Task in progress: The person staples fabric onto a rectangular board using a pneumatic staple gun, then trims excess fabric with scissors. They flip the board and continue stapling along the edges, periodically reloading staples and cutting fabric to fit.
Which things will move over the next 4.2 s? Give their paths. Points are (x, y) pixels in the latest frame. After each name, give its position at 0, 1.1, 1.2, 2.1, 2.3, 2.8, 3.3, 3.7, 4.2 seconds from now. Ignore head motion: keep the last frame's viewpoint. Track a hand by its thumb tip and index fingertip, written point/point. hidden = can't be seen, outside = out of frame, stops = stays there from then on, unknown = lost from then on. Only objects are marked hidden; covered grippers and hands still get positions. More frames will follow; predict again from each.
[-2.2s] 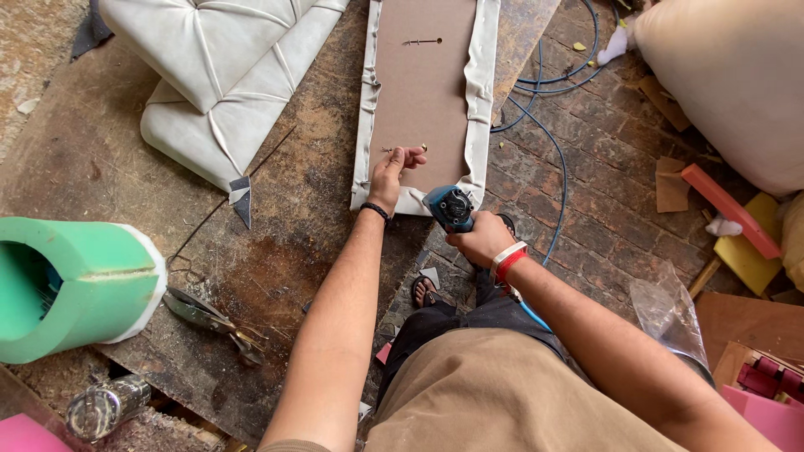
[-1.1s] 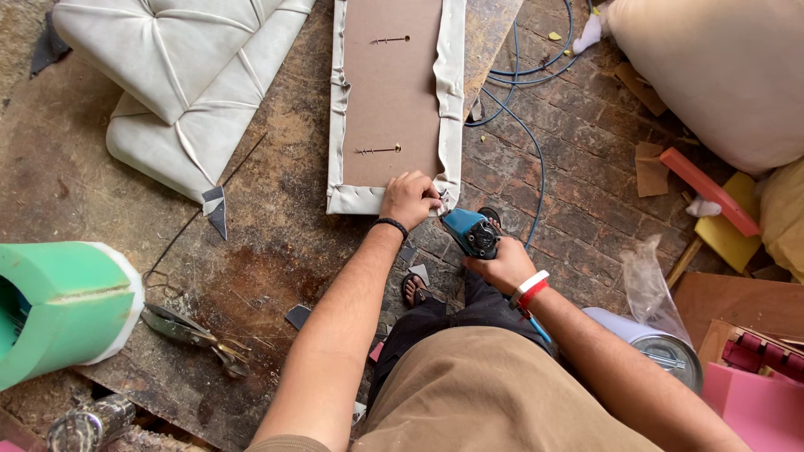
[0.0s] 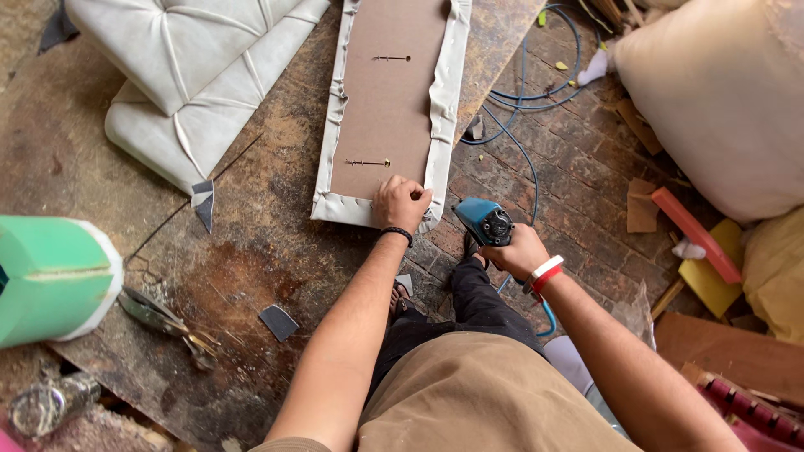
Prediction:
long board edged with white fabric: (397, 63) (390, 1) (387, 3) outside outside (390, 36) (383, 40) (384, 45) (363, 131)
blue pneumatic staple gun: (490, 229) (508, 136) (505, 130) (472, 133) (463, 144) (492, 48) (474, 47) (499, 14) (510, 2)
left hand: (433, 193)/(422, 196) (409, 205)/(397, 163) (404, 216)/(391, 174) (387, 179)/(386, 166) (376, 164)/(377, 152) (385, 135)/(376, 121) (402, 119)/(383, 108) (438, 128)/(407, 87) (369, 231)/(357, 195)
right hand: (482, 251)/(492, 254) (504, 162)/(515, 166) (503, 157)/(515, 160) (475, 157)/(488, 160) (473, 167)/(483, 160) (495, 73)/(508, 74) (482, 70)/(487, 68) (501, 39)/(513, 42) (510, 28)/(518, 29)

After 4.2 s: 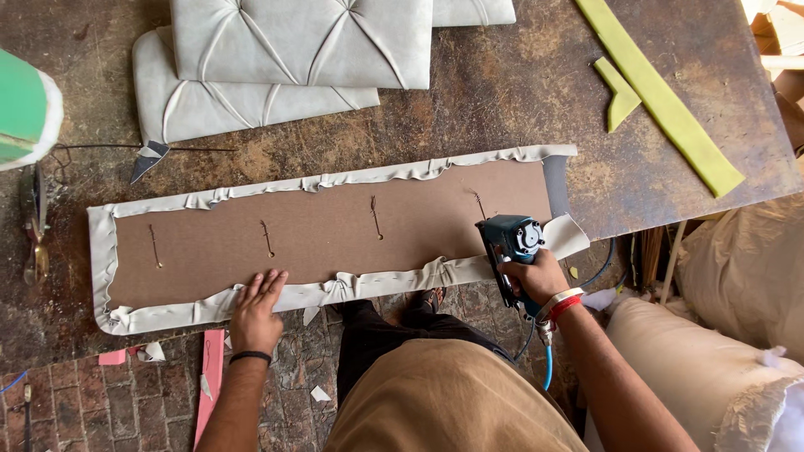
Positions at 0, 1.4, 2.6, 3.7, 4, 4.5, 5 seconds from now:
long board edged with white fabric: (327, 234) (328, 225) (222, 108) (294, 266) (290, 249) (280, 233) (280, 241)
blue pneumatic staple gun: (515, 251) (574, 112) (584, 122) (584, 122) (584, 122) (563, 106) (477, 112)
left hand: (268, 303)/(284, 269) (340, 296)/(340, 271) (205, 195)/(179, 171) (274, 222)/(270, 207) (292, 231)/(273, 209) (289, 263)/(280, 249) (338, 250)/(281, 229)
right hand: (502, 266)/(508, 272) (561, 137)/(574, 94) (364, 111)/(384, 133) (440, 246)/(444, 238) (539, 142)/(562, 122) (534, 120)/(562, 102) (470, 126)/(476, 130)

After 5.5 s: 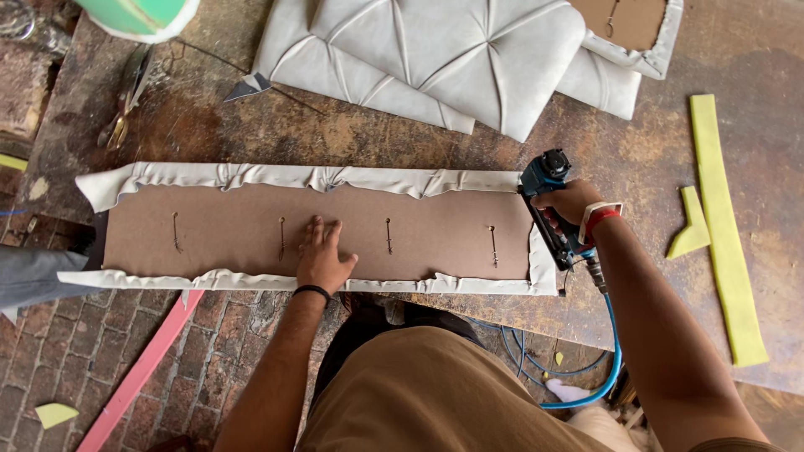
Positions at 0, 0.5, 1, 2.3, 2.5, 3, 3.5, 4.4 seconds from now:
long board edged with white fabric: (329, 234) (317, 232) (312, 229) (364, 218) stops
blue pneumatic staple gun: (553, 201) (418, 224) (365, 222) (378, 219) stops
large brass-handled scissors: (128, 98) (128, 98) (128, 98) (128, 98) (128, 98) (159, 101) (144, 173) (226, 190)
left hand: (354, 257)/(335, 222) (206, 217)/(170, 199) (186, 199)/(149, 198) (190, 177)/(191, 173) (175, 159)/(169, 149) (178, 131)/(174, 122) (163, 186)/(179, 185) (244, 202)/(246, 206)
right hand: (534, 204)/(543, 214) (410, 239)/(427, 221) (367, 248)/(375, 204) (324, 219)/(331, 206) (267, 235)/(274, 205) (267, 246)/(277, 214) (219, 238)/(218, 223) (248, 240)/(289, 241)

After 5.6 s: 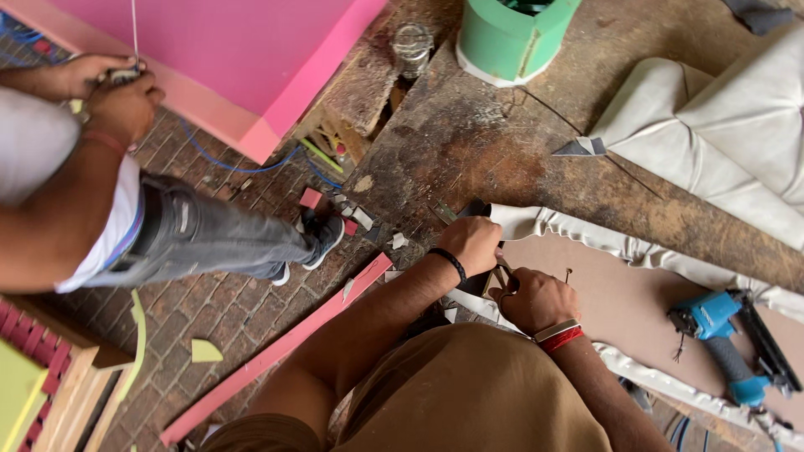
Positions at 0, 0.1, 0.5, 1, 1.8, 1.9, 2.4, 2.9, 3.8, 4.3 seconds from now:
large brass-handled scissors: (502, 266) (499, 276) (557, 332) (548, 286) (545, 265) (545, 268) (558, 280) (573, 284) (574, 221) (553, 218)
left hand: (500, 255)/(487, 246) (495, 260)/(486, 254) (513, 259)/(519, 246) (513, 259)/(510, 255) (512, 252)/(507, 252) (514, 253)/(508, 252) (509, 261)/(506, 259) (513, 256)/(511, 256) (523, 215)/(533, 212) (532, 212)/(546, 210)
right hand: (492, 293)/(515, 295) (488, 299)/(510, 303) (542, 366)/(547, 385) (532, 324)/(535, 344) (533, 303)/(545, 325) (532, 307)/(545, 329) (544, 319)/(557, 341) (559, 322)/(581, 344) (573, 257)/(585, 235) (545, 260)/(564, 252)

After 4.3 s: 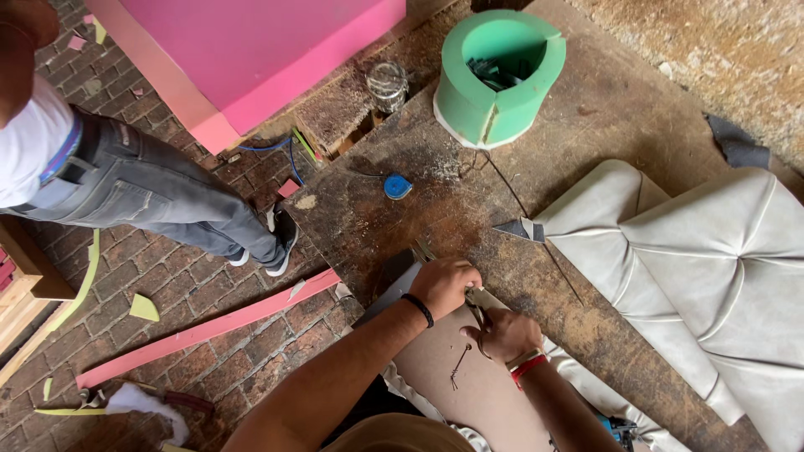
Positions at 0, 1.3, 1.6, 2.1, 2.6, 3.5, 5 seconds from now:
large brass-handled scissors: (470, 299) (465, 389) (475, 413) (465, 355) (450, 324) (436, 391) (415, 358)
left hand: (461, 283)/(474, 286) (383, 328)/(390, 301) (393, 355)/(393, 344) (392, 341)/(391, 343) (386, 337)/(386, 339) (369, 351)/(372, 352) (351, 343)/(350, 339)
right hand: (462, 333)/(486, 329) (453, 430)/(481, 440) outside (494, 381)/(502, 358) (485, 331)/(495, 313) (465, 413)/(490, 436) (416, 386)/(432, 409)

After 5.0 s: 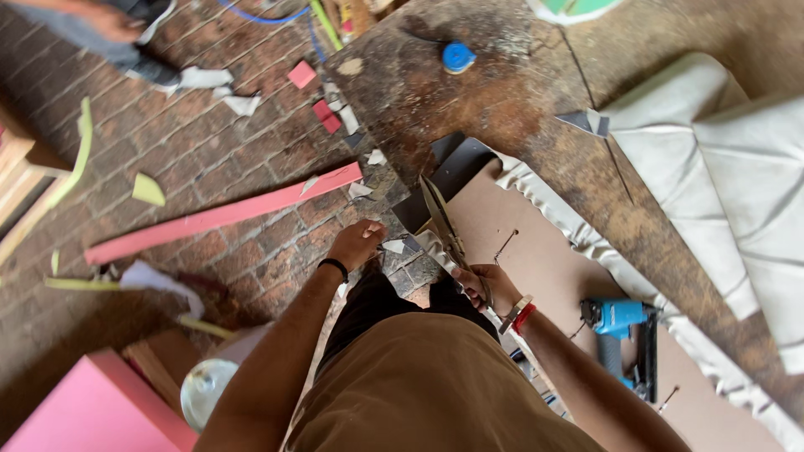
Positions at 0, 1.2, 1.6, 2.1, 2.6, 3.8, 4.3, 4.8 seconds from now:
long board edged with white fabric: (609, 352) (609, 352) (609, 352) (609, 352) (609, 352) (609, 352) (551, 284) (573, 287)
large brass-handled scissors: (452, 245) (394, 271) (413, 246) (424, 227) (447, 204) (524, 62) (516, 62) (516, 62)
left hand: (386, 228)/(381, 227) (407, 241)/(402, 243) (394, 235)/(391, 233) (379, 231)/(378, 231) (357, 203)/(356, 209) (353, 219)/(355, 213) (427, 198)/(408, 184) (454, 194)/(449, 192)
right hand: (453, 269)/(465, 291) (367, 284)/(360, 304) (388, 256)/(380, 275) (407, 233)/(400, 257) (426, 211)/(418, 231) (485, 84)/(488, 80) (473, 199)/(467, 202) (456, 193)/(451, 215)

